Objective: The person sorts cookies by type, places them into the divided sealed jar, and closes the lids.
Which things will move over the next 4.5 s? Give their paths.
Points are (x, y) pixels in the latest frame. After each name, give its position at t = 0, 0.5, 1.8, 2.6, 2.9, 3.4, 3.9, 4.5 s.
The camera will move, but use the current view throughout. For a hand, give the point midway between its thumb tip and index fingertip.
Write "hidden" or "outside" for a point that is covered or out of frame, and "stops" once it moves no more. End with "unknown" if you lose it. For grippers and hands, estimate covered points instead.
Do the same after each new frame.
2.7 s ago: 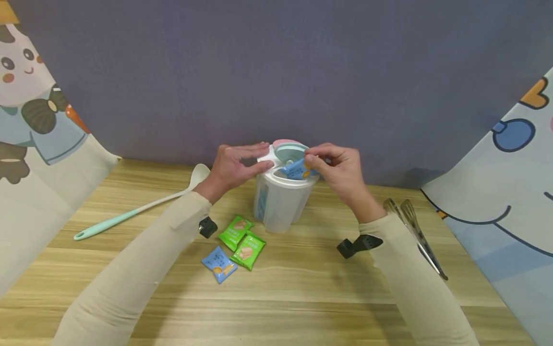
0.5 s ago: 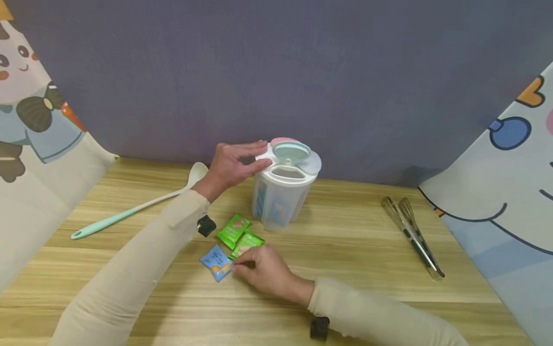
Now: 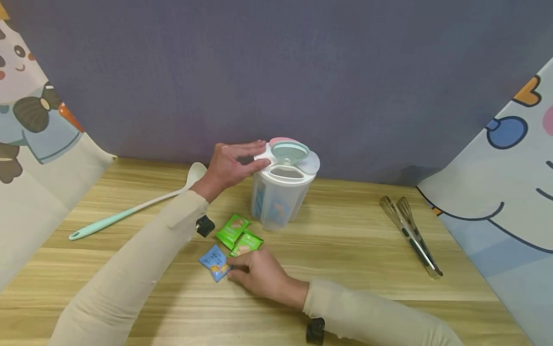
blue cookie packet: (215, 262) (222, 270) (242, 294) (272, 252) (281, 236) (295, 210) (308, 179) hidden
right hand: (227, 271) (233, 281) (252, 291) (289, 250) (298, 235) (313, 211) (325, 182) unknown

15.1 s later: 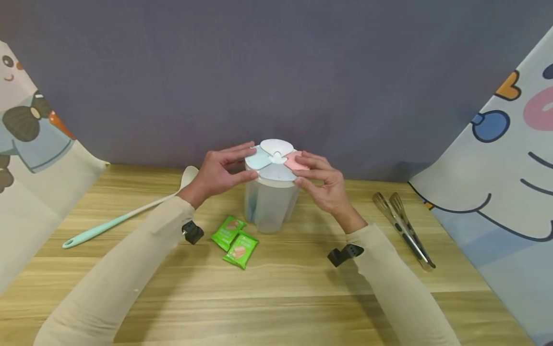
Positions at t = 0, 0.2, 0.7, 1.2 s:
right hand: (299, 178) (300, 177) (301, 165) unknown

